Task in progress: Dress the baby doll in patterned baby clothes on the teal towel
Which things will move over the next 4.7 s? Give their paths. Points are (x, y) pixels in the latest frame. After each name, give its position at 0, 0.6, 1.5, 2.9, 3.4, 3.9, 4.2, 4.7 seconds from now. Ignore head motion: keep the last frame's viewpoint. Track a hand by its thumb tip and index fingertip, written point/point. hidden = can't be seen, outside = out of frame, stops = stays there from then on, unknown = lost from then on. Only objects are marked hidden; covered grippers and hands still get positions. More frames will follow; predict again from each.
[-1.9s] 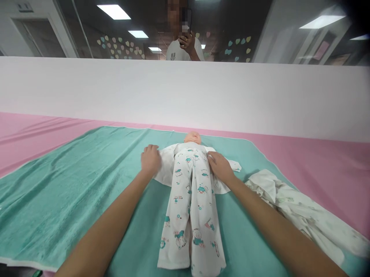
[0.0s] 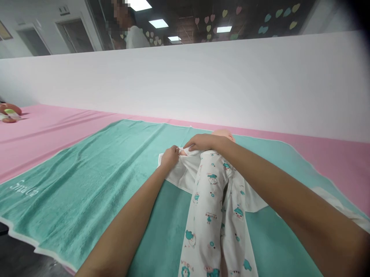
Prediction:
baby doll with white cloth body: (219, 160) (215, 160) (221, 161) (209, 153) (205, 153) (204, 154) (204, 154) (215, 162)
white baby shirt: (184, 172) (183, 172) (258, 181) (256, 184) (253, 184) (247, 182) (242, 186) (242, 186)
left hand: (177, 149)/(179, 152) (179, 157)/(178, 153) (238, 161)/(236, 155) (229, 164)/(231, 158) (233, 167)/(236, 163) unknown
right hand: (191, 151)/(184, 151) (185, 152)/(180, 149) (266, 172)/(272, 174) (254, 160)/(253, 157) (258, 162)/(254, 160) (264, 167)/(261, 166) (262, 163)/(257, 161) (247, 159)/(243, 159)

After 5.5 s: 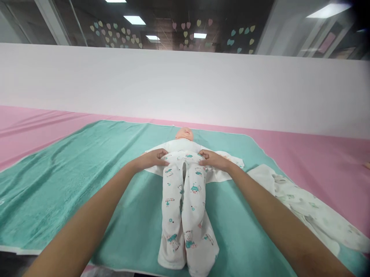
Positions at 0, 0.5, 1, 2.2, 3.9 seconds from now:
baby pants with teal cartoon print: (185, 208) (185, 214) (186, 215) (186, 231) outside
left hand: (171, 162)/(168, 158) (167, 166)/(165, 166) (165, 177)/(163, 179) (169, 228)/(168, 209) unknown
right hand: (199, 162)/(201, 159) (203, 169)/(206, 171) (205, 181)/(201, 180) (204, 225)/(198, 205) unknown

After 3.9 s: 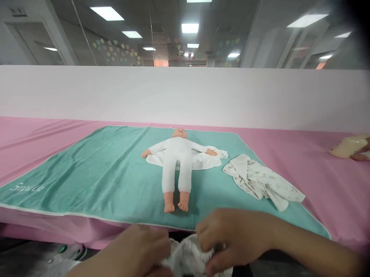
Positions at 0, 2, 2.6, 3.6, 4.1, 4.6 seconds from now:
baby doll with white cloth body: (178, 156) (178, 151) (150, 142) (92, 155) (102, 152) (102, 152)
baby pants with teal cartoon print: (191, 258) (145, 187) stops
white baby shirt: (200, 160) (200, 160) (200, 160) (200, 160) (200, 160) (186, 159)
left hand: (173, 262)/(166, 265) (173, 148)/(175, 151) (143, 137)/(149, 142) (83, 154)/(89, 160) (85, 149)/(85, 147) (163, 153)/(158, 150)
right hand: (212, 266)/(217, 266) (186, 140)/(178, 146) (167, 129)/(152, 129) unknown

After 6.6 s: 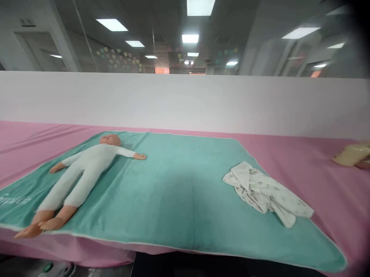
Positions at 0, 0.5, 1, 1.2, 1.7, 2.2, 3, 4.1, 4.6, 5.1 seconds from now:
baby shirt with pale green print: (263, 191) (263, 191) (254, 187) (254, 189) (241, 153) (196, 173) (190, 196) (188, 196) (183, 201) (185, 174)

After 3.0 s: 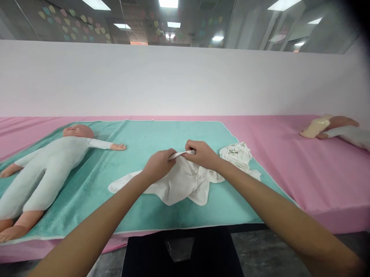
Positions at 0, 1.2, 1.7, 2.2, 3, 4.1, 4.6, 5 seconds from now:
baby doll with white cloth body: (58, 160) (58, 160) (58, 160) (58, 160) hidden (78, 151) (161, 149) (173, 151)
baby shirt with pale green print: (176, 181) (175, 181) (172, 185) (173, 161) (197, 155) stops
left hand: (173, 159)/(175, 158) (114, 154)/(121, 153) unknown
right hand: (184, 154)/(190, 155) (218, 159)/(225, 157) (201, 151)/(207, 155) (186, 138)/(189, 137) (89, 147)/(85, 150) (97, 135)/(98, 139) (164, 137)/(159, 137) unknown

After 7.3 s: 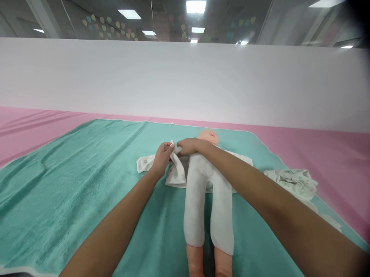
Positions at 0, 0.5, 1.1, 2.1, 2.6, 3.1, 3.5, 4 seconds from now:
baby doll with white cloth body: (207, 169) (203, 170) (198, 171) (208, 171) (208, 171) (191, 162) (190, 162) (188, 160)
baby shirt with pale green print: (175, 168) (174, 164) (174, 165) (194, 166) (191, 170) (218, 173) (217, 173) (221, 166)
left hand: (174, 145)/(173, 146) (175, 143)/(176, 144) (184, 145)/(183, 145) (186, 194)/(190, 188) (206, 165)/(206, 170) (228, 152)/(230, 150) (228, 153)/(228, 151) (222, 153)/(223, 150)

